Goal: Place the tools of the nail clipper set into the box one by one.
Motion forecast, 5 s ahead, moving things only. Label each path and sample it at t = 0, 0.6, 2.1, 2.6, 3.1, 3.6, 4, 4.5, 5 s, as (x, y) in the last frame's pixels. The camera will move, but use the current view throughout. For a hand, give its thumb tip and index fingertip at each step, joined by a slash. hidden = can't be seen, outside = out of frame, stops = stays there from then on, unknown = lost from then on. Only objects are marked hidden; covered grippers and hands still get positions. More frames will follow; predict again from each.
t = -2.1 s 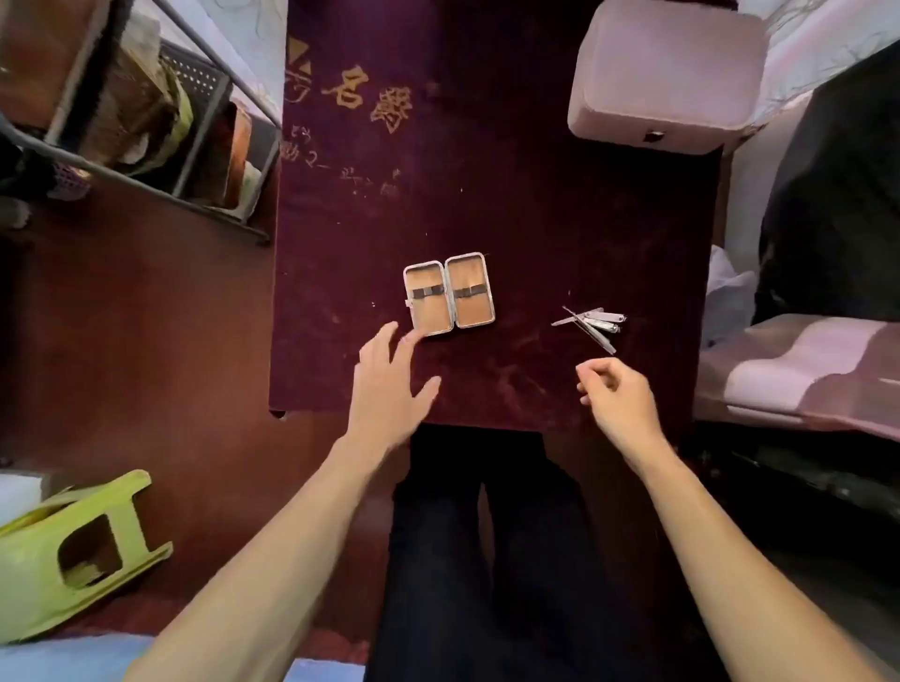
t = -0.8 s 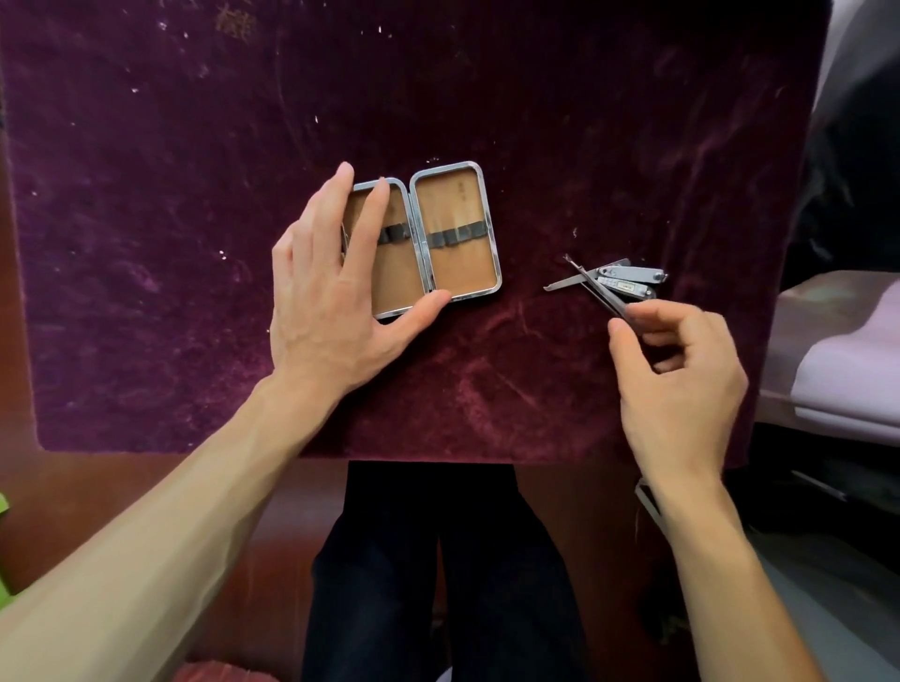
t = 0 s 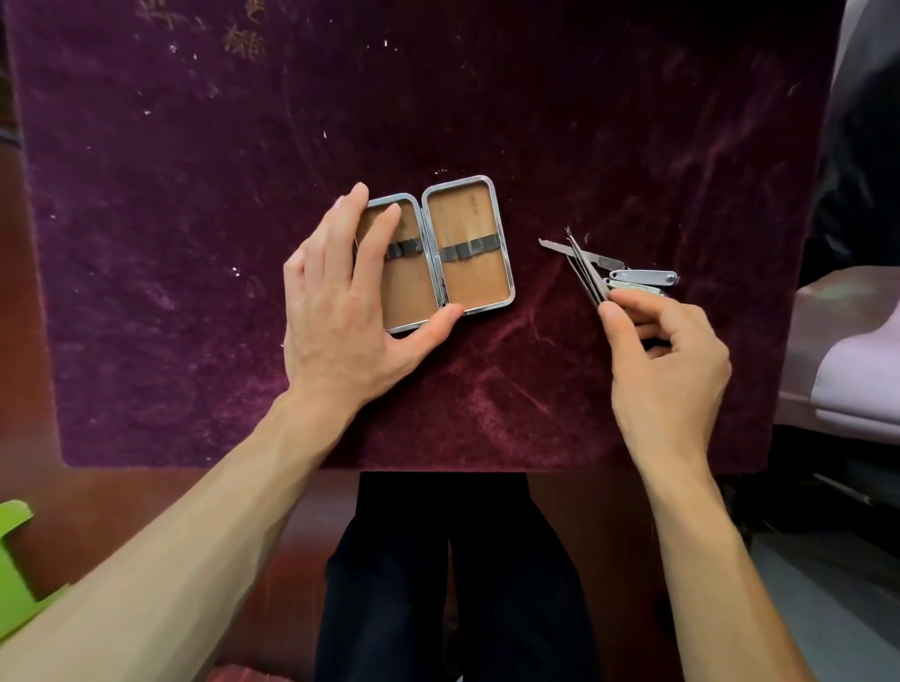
thin metal ear pick: (586, 269) (589, 262) (499, 297) (505, 288) (492, 257) (487, 239) stops
right hand: (610, 305)/(612, 290) (606, 312)/(602, 291) (513, 335)/(509, 338) (516, 317)/(535, 326) (503, 289)/(526, 314) (498, 273)/(521, 308) (501, 289)/(517, 310) (567, 287)/(574, 307) (604, 302)/(606, 288)

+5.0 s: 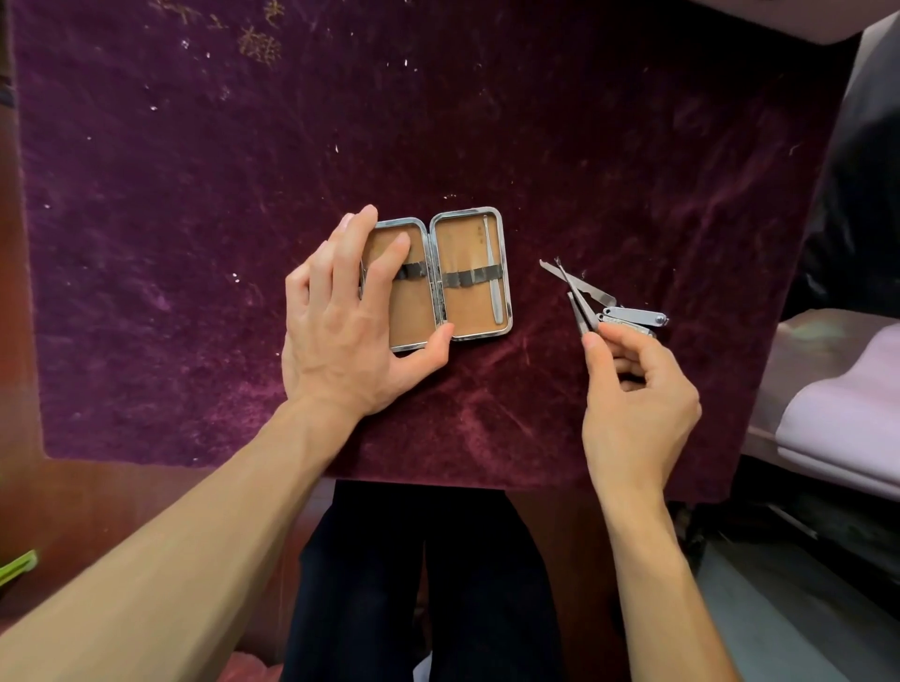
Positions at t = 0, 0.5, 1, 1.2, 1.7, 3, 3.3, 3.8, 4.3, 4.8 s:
slim metal pick with loop tip: (579, 298) (583, 301) (582, 301) (582, 300) (570, 303) (482, 295) (478, 275) stops
right hand: (597, 337)/(600, 324) (604, 346)/(610, 323) (602, 345)/(607, 321) (605, 344)/(606, 318) (604, 344)/(598, 338) (493, 336)/(484, 365) (492, 316)/(480, 354) (491, 307)/(480, 348) (587, 331)/(597, 326) (601, 292)/(609, 277)

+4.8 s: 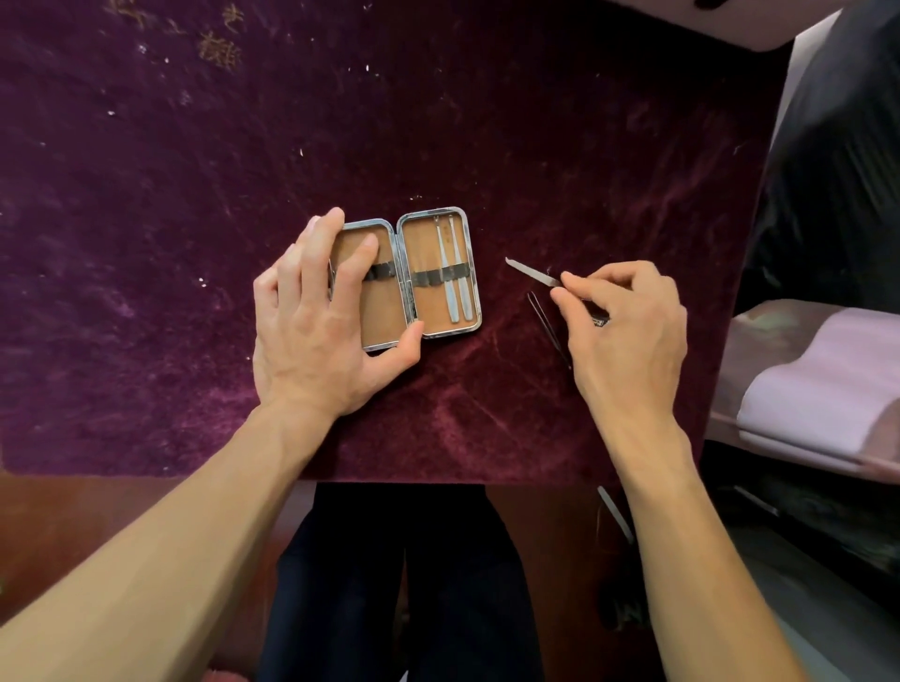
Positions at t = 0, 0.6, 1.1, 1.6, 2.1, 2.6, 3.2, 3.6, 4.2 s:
flat metal nail file: (544, 278) (555, 273) (509, 278) (445, 339) (443, 313) (437, 294) (434, 280) (433, 269) (432, 266)
right hand: (565, 288)/(572, 273) (570, 289)/(567, 295) (516, 312)/(505, 313) (458, 368)/(451, 368) (457, 347)/(468, 352) (456, 328)/(475, 344) (448, 315)/(471, 338) (446, 307)/(468, 339) (448, 303)/(467, 337)

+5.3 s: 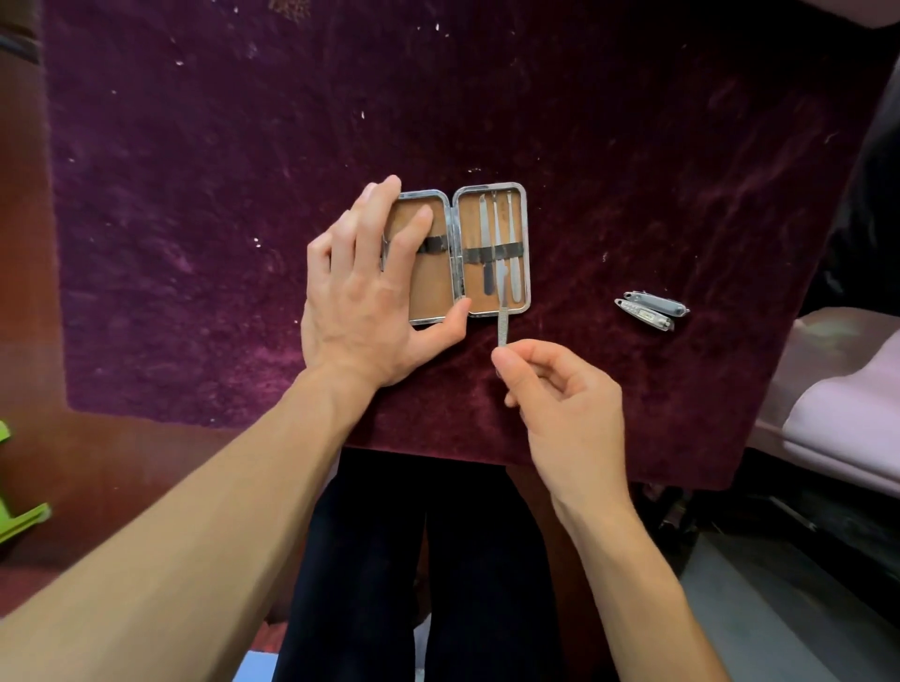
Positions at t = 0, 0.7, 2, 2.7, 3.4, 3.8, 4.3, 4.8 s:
metal tweezers: (502, 312) (480, 299) (471, 241) (473, 245) (467, 264) stops
silver slant-tip nail clipper: (644, 315) (644, 315) (644, 315) (644, 315) (620, 321) (581, 340) (583, 352) (581, 359)
silver straight-edge nail clipper: (657, 304) (657, 304) (657, 304) (657, 304) (632, 317) (595, 344) (588, 354) (588, 354)
left hand: (460, 298)/(411, 215) (455, 288)/(413, 216) (451, 288)/(416, 215) (452, 289)/(415, 214) (451, 286)/(415, 216) (454, 288)/(415, 213) (499, 346)/(499, 331) (547, 338)/(544, 355)
right hand: (500, 353)/(499, 356) (490, 333)/(489, 338) (484, 291)/(487, 216) (493, 281)/(501, 205) (609, 327)/(625, 297) (564, 350)/(589, 324) (579, 369)/(594, 345) (599, 362)/(597, 338)

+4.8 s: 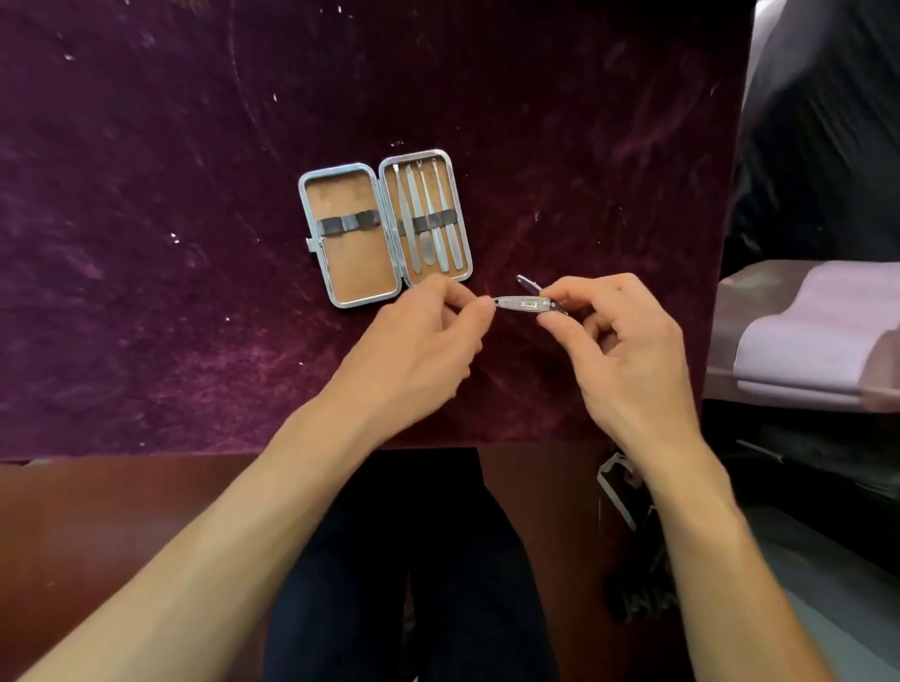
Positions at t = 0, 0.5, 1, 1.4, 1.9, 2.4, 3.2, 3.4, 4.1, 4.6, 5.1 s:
silver slant-tip nail clipper: (525, 304) (365, 205) (300, 232) (331, 263) (317, 239) (335, 250) (319, 253) (313, 244) (305, 177) (314, 193) (323, 213)
left hand: (491, 294)/(491, 313) (344, 230)/(369, 226) (297, 266)/(311, 242) (345, 307)/(334, 272) (309, 280)/(327, 241) (315, 290)/(336, 265) (323, 299)/(333, 269) (322, 289)/(326, 263) (362, 298)/(298, 221) (355, 293)/(294, 220) (354, 294)/(292, 220)
right hand: (547, 316)/(541, 293) (418, 251)/(412, 182) (327, 268)/(324, 242) (360, 279)/(348, 284) (369, 221)/(348, 220) (368, 186)/(348, 148) (325, 185)/(312, 173) (313, 190)/(287, 159) (303, 116)/(287, 109) (309, 131)/(291, 124) (320, 154)/(302, 152)

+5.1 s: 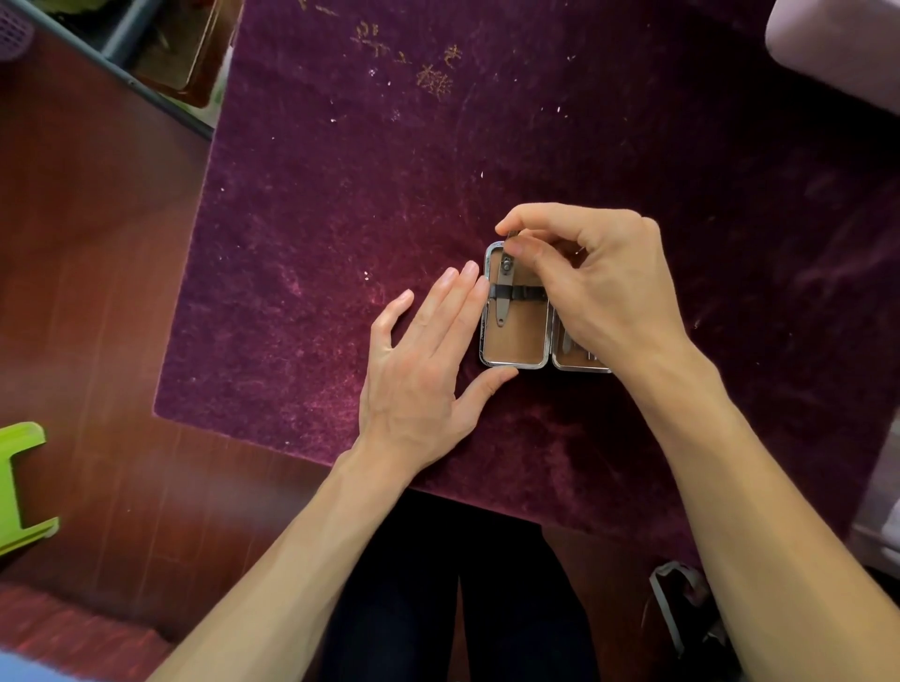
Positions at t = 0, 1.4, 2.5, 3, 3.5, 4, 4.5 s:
silver straight-edge nail clipper: (695, 414) (695, 414) (695, 414) (695, 414) (702, 406) (636, 407) (585, 383)
left hand: (503, 357)/(468, 279) (503, 355)/(470, 280) (497, 357)/(469, 281) (503, 358)/(469, 279) (502, 357)/(488, 277) (565, 387)/(592, 389) (547, 390)/(565, 370)
right hand: (519, 233)/(501, 228) (515, 322)/(511, 315) (510, 321)/(508, 322) (682, 393)/(698, 371) (671, 406)/(677, 391) (596, 405)/(612, 358) (575, 379)/(565, 384)

